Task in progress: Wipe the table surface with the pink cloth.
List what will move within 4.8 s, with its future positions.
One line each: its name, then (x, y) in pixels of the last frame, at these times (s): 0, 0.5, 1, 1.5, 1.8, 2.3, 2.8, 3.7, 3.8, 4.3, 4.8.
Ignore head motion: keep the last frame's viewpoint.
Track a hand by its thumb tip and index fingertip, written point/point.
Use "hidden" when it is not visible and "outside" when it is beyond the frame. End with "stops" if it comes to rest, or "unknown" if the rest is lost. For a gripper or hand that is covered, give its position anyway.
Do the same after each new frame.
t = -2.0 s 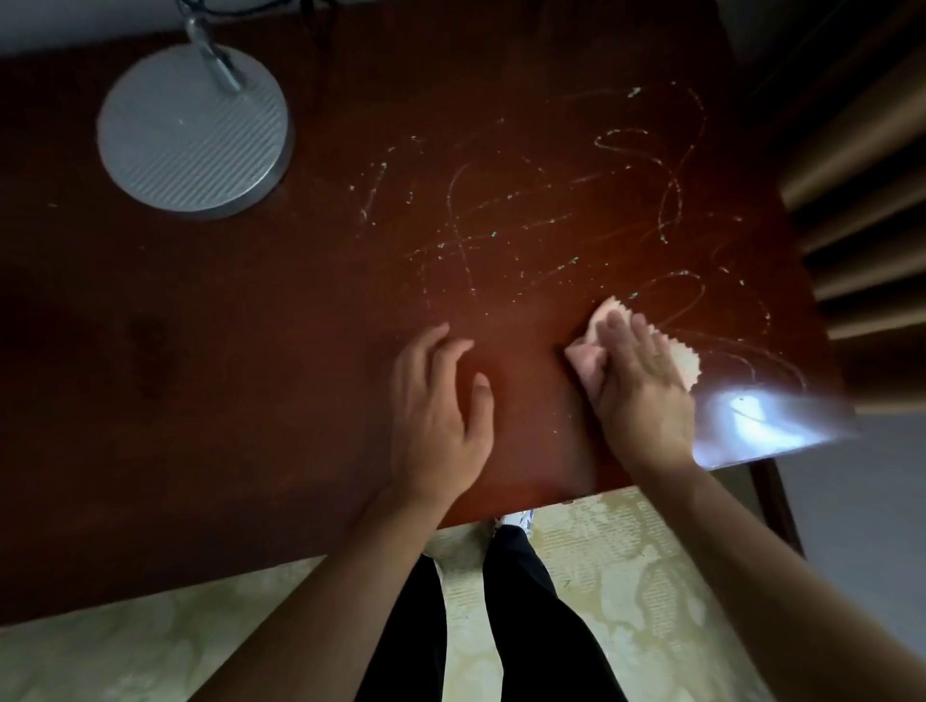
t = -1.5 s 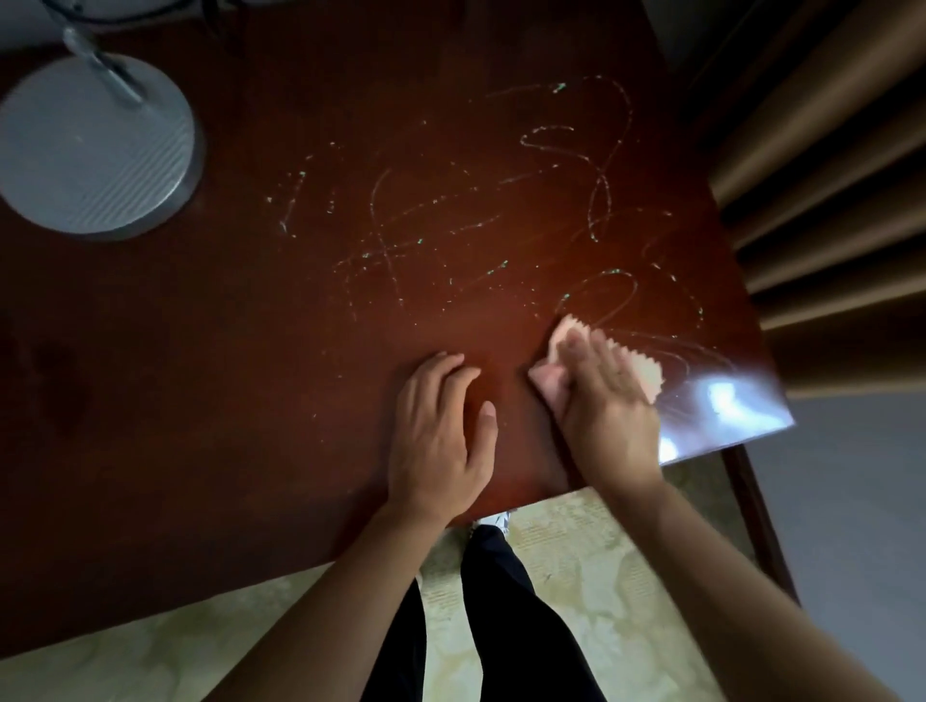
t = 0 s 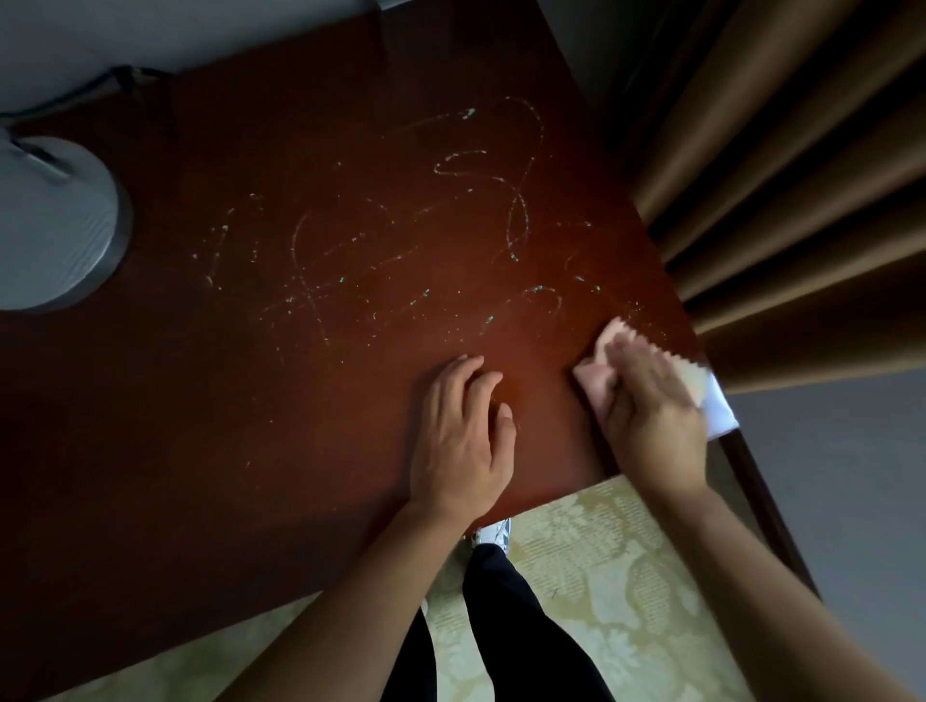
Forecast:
pink cloth with zigzag edges: (638, 371) (609, 385) (540, 461) (303, 498) (247, 439) (400, 348) (484, 366) (609, 291) (563, 327) (566, 317) (592, 308)
left hand: (499, 404)/(493, 379) (505, 401)/(491, 373) (496, 401)/(484, 365) (177, 445)/(183, 416) (140, 468)/(155, 444) (256, 400)/(268, 379) (409, 371)/(413, 350) (513, 330)/(514, 316) (511, 325)/(511, 315) (513, 318)/(505, 308) (499, 324)/(501, 322)
right hand: (617, 362)/(619, 346) (570, 387)/(587, 359) (483, 481)/(498, 433) (253, 529)/(253, 483) (201, 463)/(212, 427) (353, 354)/(376, 322) (447, 364)/(461, 340) (578, 276)/(581, 268) (525, 336)/(524, 307) (526, 322)/(535, 300) (549, 315)/(569, 291)

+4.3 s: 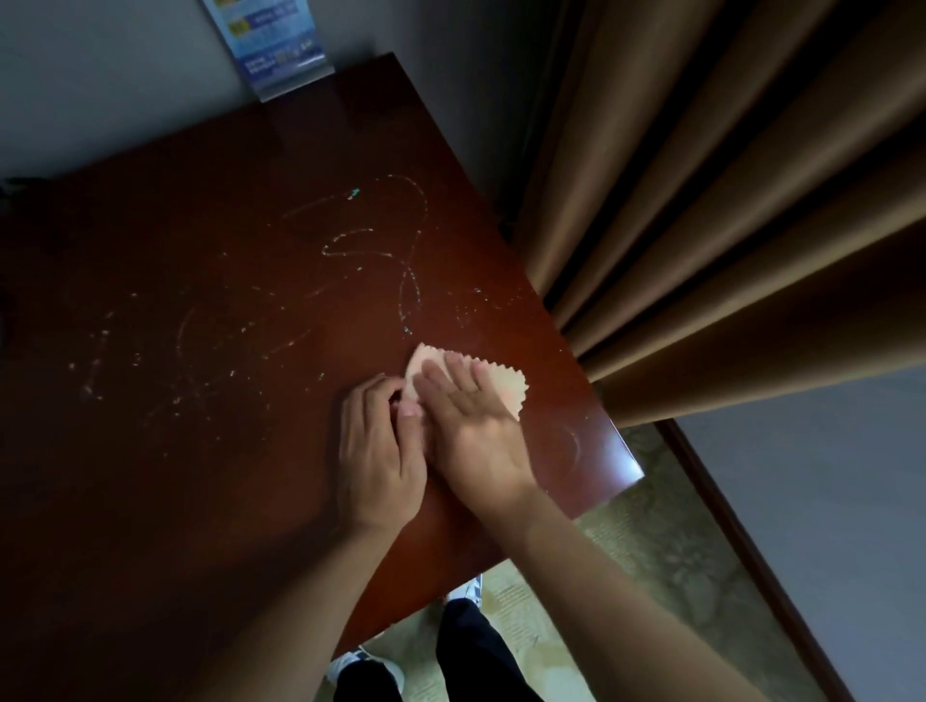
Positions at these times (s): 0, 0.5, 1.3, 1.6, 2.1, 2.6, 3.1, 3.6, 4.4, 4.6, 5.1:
pink cloth with zigzag edges: (463, 386) (489, 374) (118, 520) (101, 630) (24, 651) (21, 608) outside outside outside outside outside
left hand: (401, 400)/(400, 385) (384, 409)/(394, 403) outside outside outside outside outside outside outside outside outside
right hand: (421, 398)/(432, 371) (446, 386)/(467, 358) (60, 565)/(93, 505) (41, 662)/(97, 600) outside/(38, 613) outside outside outside outside outside outside

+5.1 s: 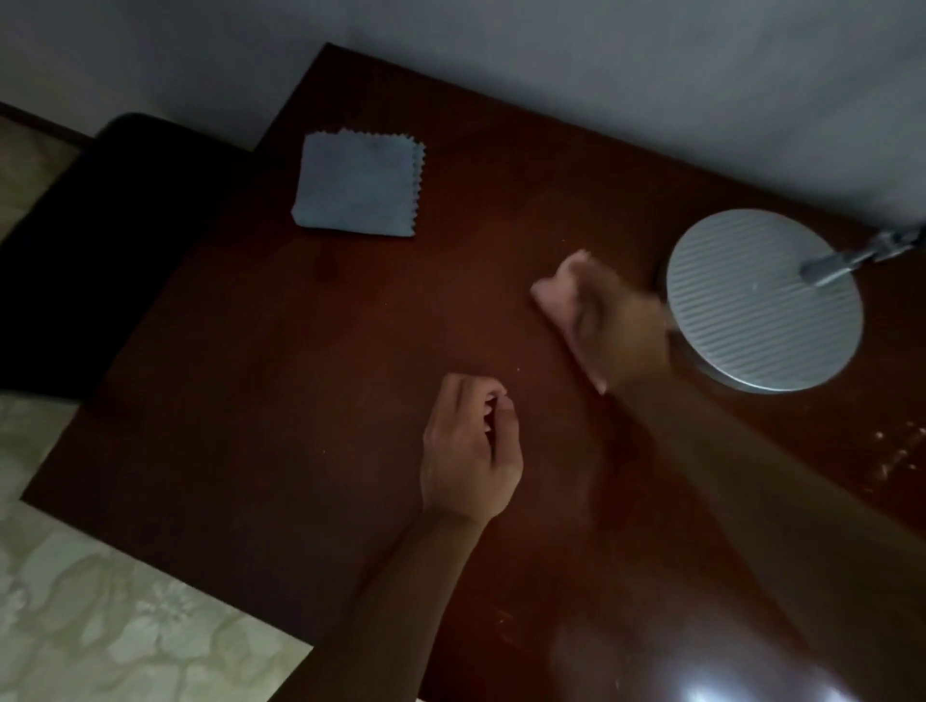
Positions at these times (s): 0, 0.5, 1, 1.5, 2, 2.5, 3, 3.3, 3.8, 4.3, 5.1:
pink cloth with zigzag edges: (584, 304) (589, 308) (584, 353) (582, 290) (575, 302) (515, 481) (514, 418) (385, 533) (399, 503) (369, 397) (361, 348)
left hand: (498, 396)/(501, 398) (501, 396)/(503, 400) (512, 400)/(506, 399) (510, 398)/(504, 397) (505, 397)/(502, 396) (445, 460)/(446, 476) (397, 505)/(411, 504) (278, 494)/(293, 488) (268, 478)/(281, 476) (268, 452)/(279, 452) (269, 471)/(278, 470)
right hand: (549, 282)/(563, 275) (548, 287)/(575, 291) (534, 343)/(560, 338) (547, 259)/(553, 276) (557, 268)/(546, 271) (479, 461)/(481, 443) (503, 391)/(505, 376) (338, 528)/(364, 499) (347, 501)/(362, 482) (332, 367)/(343, 368) (319, 321)/(338, 306)

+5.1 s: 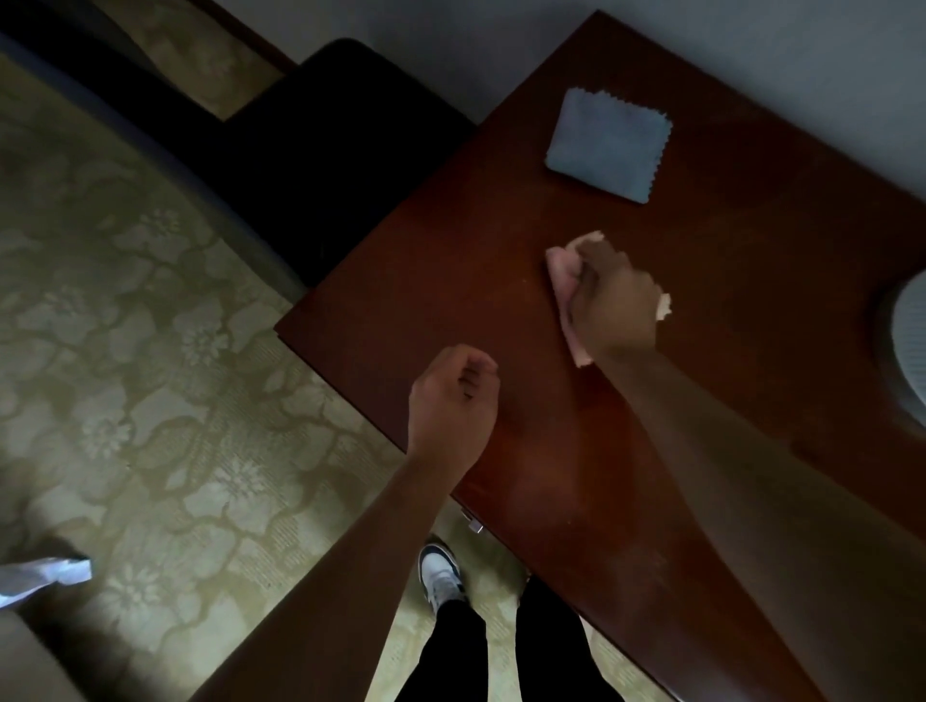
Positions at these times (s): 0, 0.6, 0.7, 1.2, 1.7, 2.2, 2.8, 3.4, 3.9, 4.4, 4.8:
pink cloth with zigzag edges: (596, 287) (536, 435) (562, 438) (797, 644) outside outside outside outside outside outside outside
left hand: (482, 369)/(494, 369) (428, 380)/(442, 372) (470, 391)/(485, 386) (798, 571)/(791, 562) outside outside outside outside outside outside outside
right hand: (583, 250)/(577, 246) (508, 425)/(502, 413) (518, 425)/(524, 409) (743, 620)/(733, 585) outside outside outside outside outside outside outside

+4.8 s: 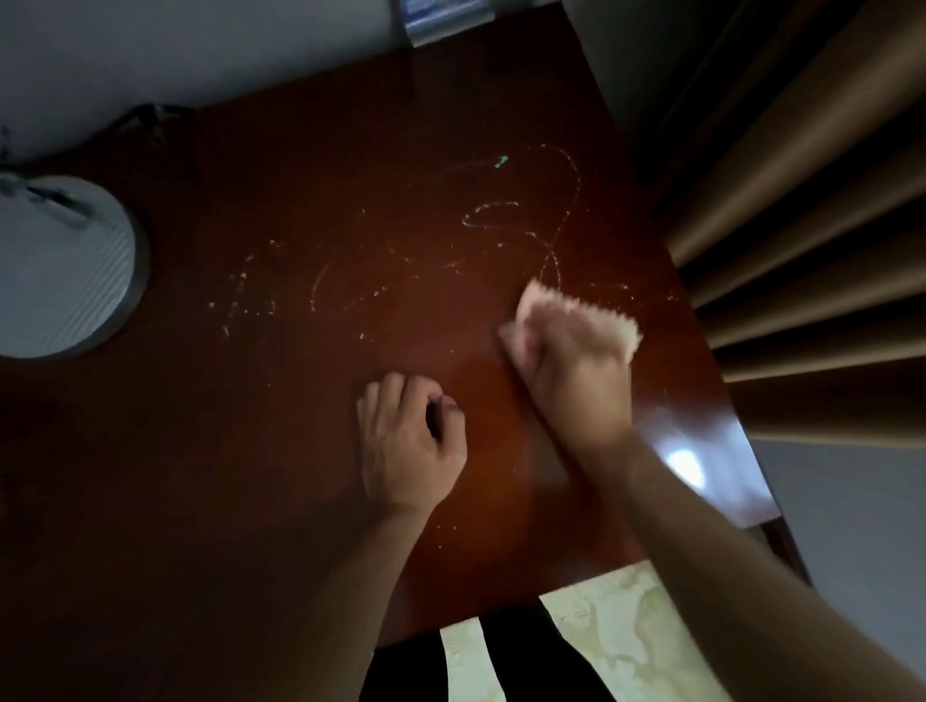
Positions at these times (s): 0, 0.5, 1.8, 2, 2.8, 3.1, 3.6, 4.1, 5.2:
pink cloth with zigzag edges: (567, 329) (640, 312) (647, 300) (651, 300) (585, 438) (442, 547) (449, 607) (443, 590) (450, 509)
left hand: (443, 401)/(438, 405) (444, 402)/(437, 406) (504, 402)/(496, 402) (503, 401)/(496, 403) (449, 399)/(455, 411) (378, 485)/(383, 493) (384, 502)/(374, 518) (386, 499)/(373, 514) (391, 486)/(372, 511)
right hand: (516, 323)/(536, 336) (591, 295)/(610, 308) (597, 286)/(613, 302) (604, 284)/(612, 311) (534, 440)/(555, 424) (379, 549)/(408, 520) (385, 606)/(422, 569) (382, 588)/(418, 561) (419, 512)/(420, 485)

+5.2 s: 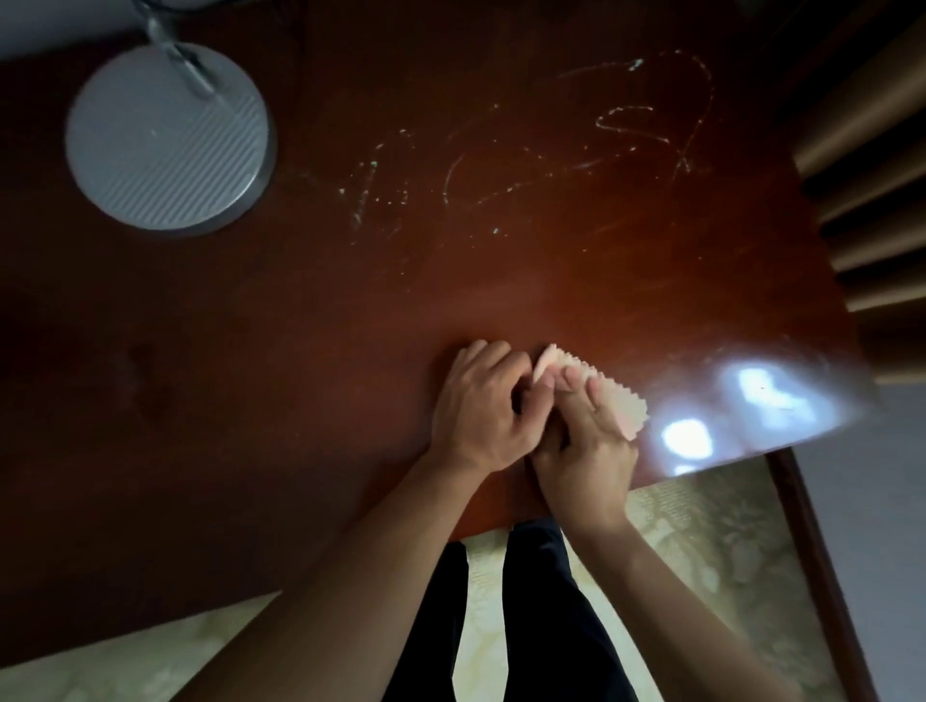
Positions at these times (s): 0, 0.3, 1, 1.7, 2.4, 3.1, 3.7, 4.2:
pink cloth with zigzag edges: (589, 395) (528, 411) (310, 360) (402, 264) (598, 185) (739, 237) (741, 193) (744, 188)
left hand: (537, 369)/(514, 394) (470, 411)/(457, 430) (267, 406)/(274, 423) (341, 307)/(343, 306) (545, 229)/(543, 224) (677, 219)/(672, 229) (682, 182)/(674, 208) (674, 176)/(670, 199)
right hand: (558, 398)/(554, 375) (496, 427)/(489, 396) (278, 387)/(275, 358) (364, 286)/(365, 253) (558, 195)/(560, 167) (708, 239)/(694, 225) (715, 188)/(696, 186) (712, 182)/(692, 190)

